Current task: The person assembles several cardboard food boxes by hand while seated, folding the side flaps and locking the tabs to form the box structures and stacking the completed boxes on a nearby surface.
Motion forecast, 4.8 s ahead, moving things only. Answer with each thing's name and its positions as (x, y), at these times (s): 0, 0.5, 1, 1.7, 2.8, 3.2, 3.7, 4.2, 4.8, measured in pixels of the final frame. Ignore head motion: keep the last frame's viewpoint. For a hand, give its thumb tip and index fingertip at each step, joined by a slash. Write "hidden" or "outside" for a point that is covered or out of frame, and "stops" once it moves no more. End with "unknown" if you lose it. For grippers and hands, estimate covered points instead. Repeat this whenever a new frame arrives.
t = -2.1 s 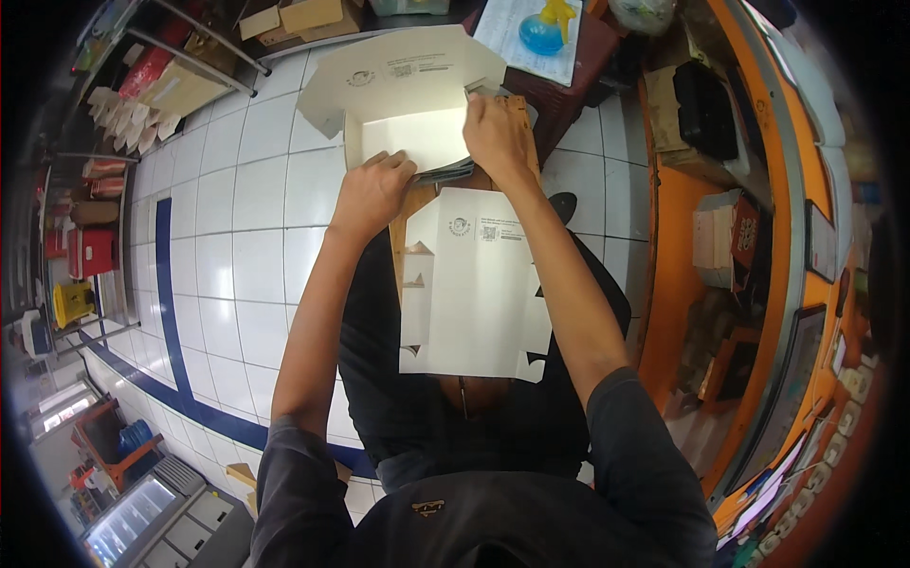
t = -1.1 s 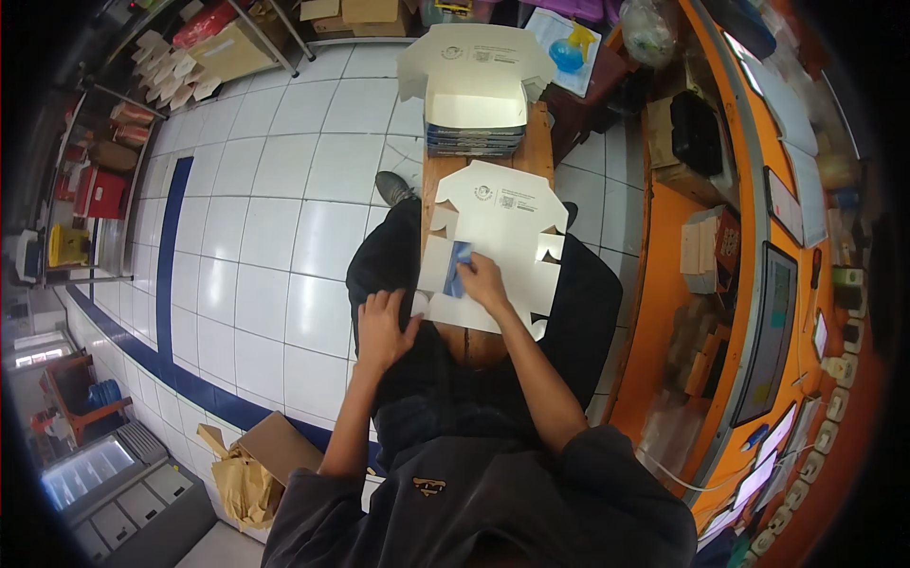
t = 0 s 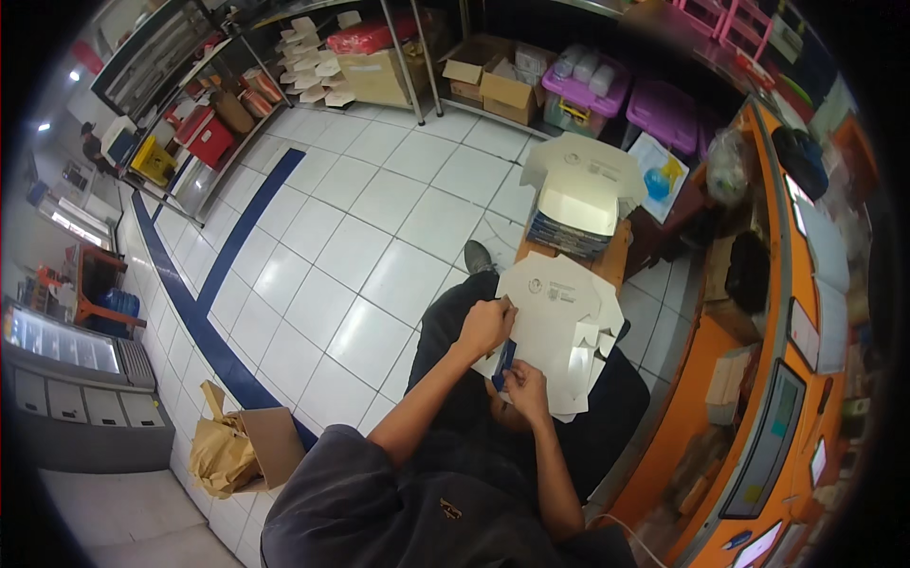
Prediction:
white and blue cardboard food box: (547, 334) (567, 354) (562, 365) (524, 400) (530, 401) (516, 346) (538, 185) (583, 178) (584, 186)
left hand: (515, 311)/(507, 317) (517, 362)/(510, 339) (520, 359)/(523, 354) (472, 420)/(473, 418) (497, 436)/(487, 431) (515, 400)/(506, 396) (518, 268)/(530, 260) (578, 227)/(584, 222) (566, 236)/(572, 230)
right hand: (508, 370)/(508, 361) (519, 370)/(518, 361) (553, 440)/(559, 423) (528, 438)/(528, 439) (519, 451)/(530, 449) (513, 411)/(526, 379) (591, 263)/(615, 225) (608, 227)/(609, 223) (600, 241)/(603, 223)

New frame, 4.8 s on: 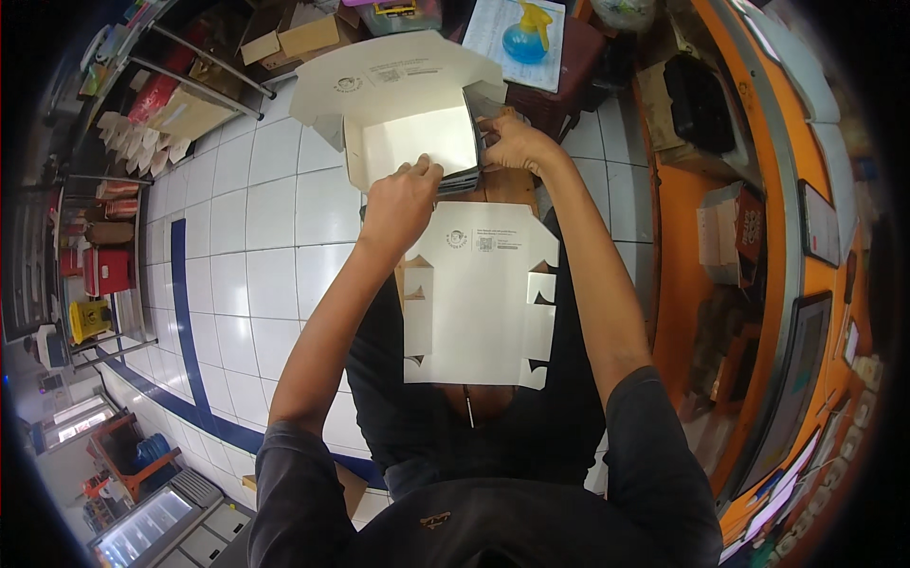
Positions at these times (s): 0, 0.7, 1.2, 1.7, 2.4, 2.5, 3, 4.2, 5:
left hand: (423, 189)/(426, 179) (420, 177)/(420, 177) (346, 143)/(340, 160) (356, 156)/(358, 164) (361, 261)/(357, 268) (392, 334)/(384, 333) (422, 366)/(412, 353) (440, 385)/(434, 387) (428, 332)/(418, 341)
right hand: (478, 162)/(473, 131) (470, 110)/(469, 107) (459, 91)/(472, 115) (472, 109)/(481, 112) (430, 324)/(449, 312) (437, 321)/(450, 315) (424, 325)/(449, 316) (455, 316)/(459, 329) (445, 350)/(443, 338)

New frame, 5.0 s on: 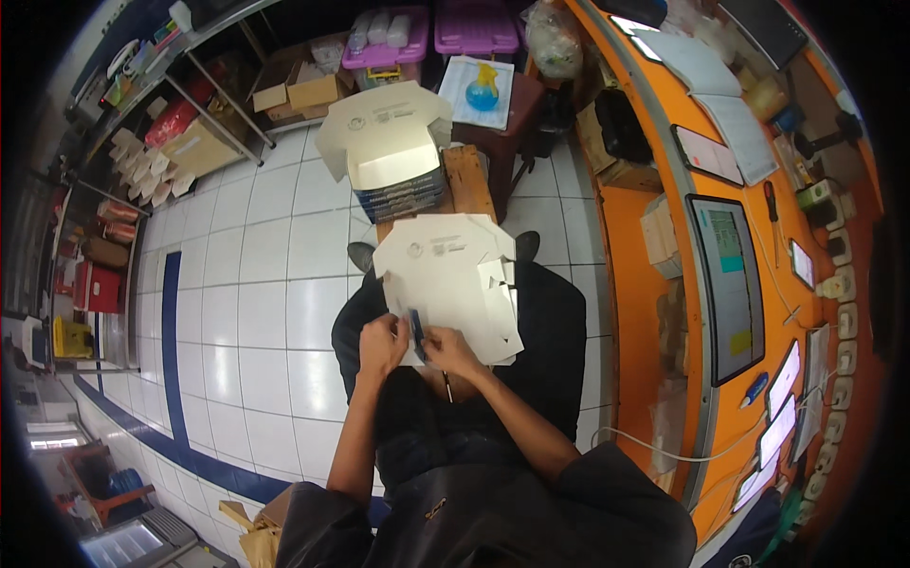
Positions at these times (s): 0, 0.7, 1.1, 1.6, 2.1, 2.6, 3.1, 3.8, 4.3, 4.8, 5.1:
white and blue cardboard food box: (445, 288) (449, 299) (453, 302) (470, 360) (461, 372) (464, 369) (466, 371) (408, 248) (408, 109) (380, 134) (383, 137)
left hand: (408, 314)/(399, 328) (416, 333)/(411, 334) (412, 325)/(405, 310) (435, 376)/(440, 366) (419, 421)/(423, 413) (436, 414)/(431, 411) (440, 415)/(431, 415) (401, 351)/(384, 322) (418, 163)/(429, 144) (392, 188)/(400, 173) (390, 194)/(401, 177)
right hand: (423, 338)/(421, 329) (418, 348)/(415, 338) (423, 360)/(418, 332) (502, 414)/(495, 410) (468, 410)/(467, 409) (456, 422)/(457, 419) (480, 415)/(487, 409) (443, 331)/(423, 287) (444, 146)/(449, 135) (434, 170)/(431, 156) (434, 155)/(437, 149)

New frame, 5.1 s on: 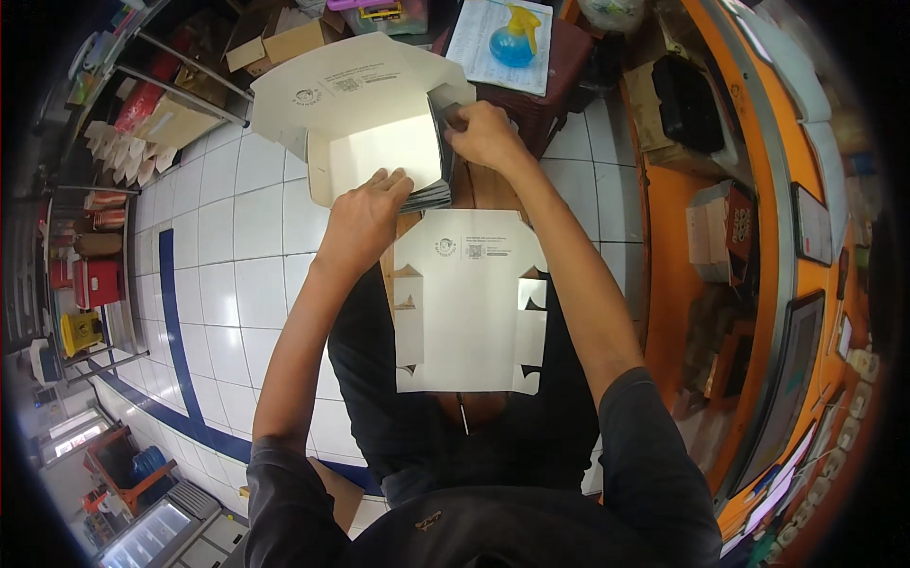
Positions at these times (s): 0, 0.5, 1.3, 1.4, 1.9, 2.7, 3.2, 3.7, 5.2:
white and blue cardboard food box: (373, 125) (369, 125) (376, 124) (369, 128) (360, 143) stops
white and blue cardboard food box: (469, 302) (469, 302) (469, 302) (469, 302) (469, 301) (472, 299) (456, 320) (472, 344) (489, 444)
left hand: (390, 200)/(404, 176) (395, 198)/(390, 185) (311, 168)/(325, 174) (310, 168)/(325, 173) (376, 346)/(366, 332) (425, 375)/(423, 377) (401, 339)/(397, 343) (415, 375)/(405, 348) (456, 472)/(458, 466)
right hand: (450, 135)/(453, 124) (440, 96)/(451, 115) (439, 243)/(460, 232) (423, 274)/(451, 260) (430, 326)/(443, 321) (429, 351)/(435, 354) (432, 381)/(429, 372) (432, 416)/(428, 384) (482, 474)/(485, 469)

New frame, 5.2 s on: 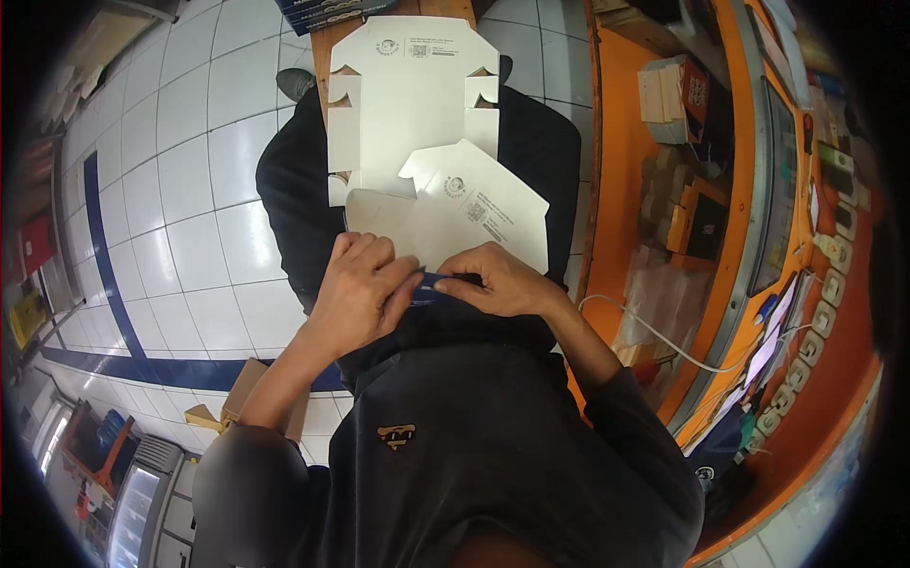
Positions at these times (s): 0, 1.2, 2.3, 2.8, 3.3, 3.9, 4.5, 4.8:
white and blue cardboard food box: (448, 234) (447, 218) outside outside outside outside outside outside
left hand: (409, 279)/(411, 267) (418, 274)/(407, 277) (240, 129)/(248, 91) outside outside outside outside outside
right hand: (441, 288)/(443, 285) (473, 265)/(486, 256) (382, 37)/outside outside outside outside outside outside

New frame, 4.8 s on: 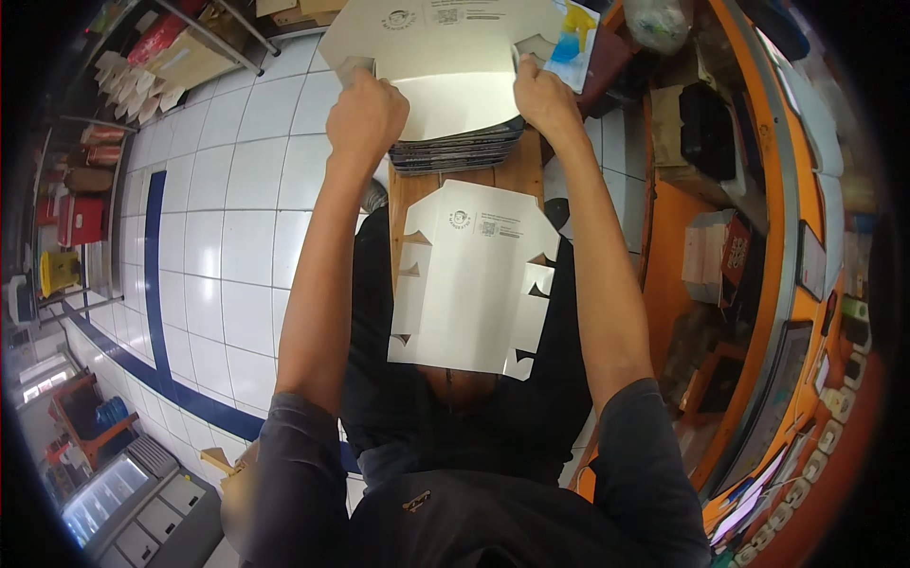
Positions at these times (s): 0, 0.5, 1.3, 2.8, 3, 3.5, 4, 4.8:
white and blue cardboard food box: (449, 71) (442, 74) (430, 64) stops
white and blue cardboard food box: (471, 280) (471, 280) (471, 286) (476, 306) (486, 321) (464, 353) (475, 415) (478, 413)
left hand: (388, 81)/(372, 85) (382, 99)/(376, 104) (370, 301)/(358, 302) (437, 326)/(429, 326) (441, 349)/(433, 342) (429, 319)/(437, 318) (431, 466)/(433, 460) (455, 453)/(446, 449)
right hand: (523, 56)/(529, 84) (519, 63)/(523, 84) (402, 305)/(432, 294) (447, 338)/(442, 326) (457, 336)/(453, 320) (510, 436)/(502, 411) (507, 433)/(509, 428) (486, 457)/(486, 446)

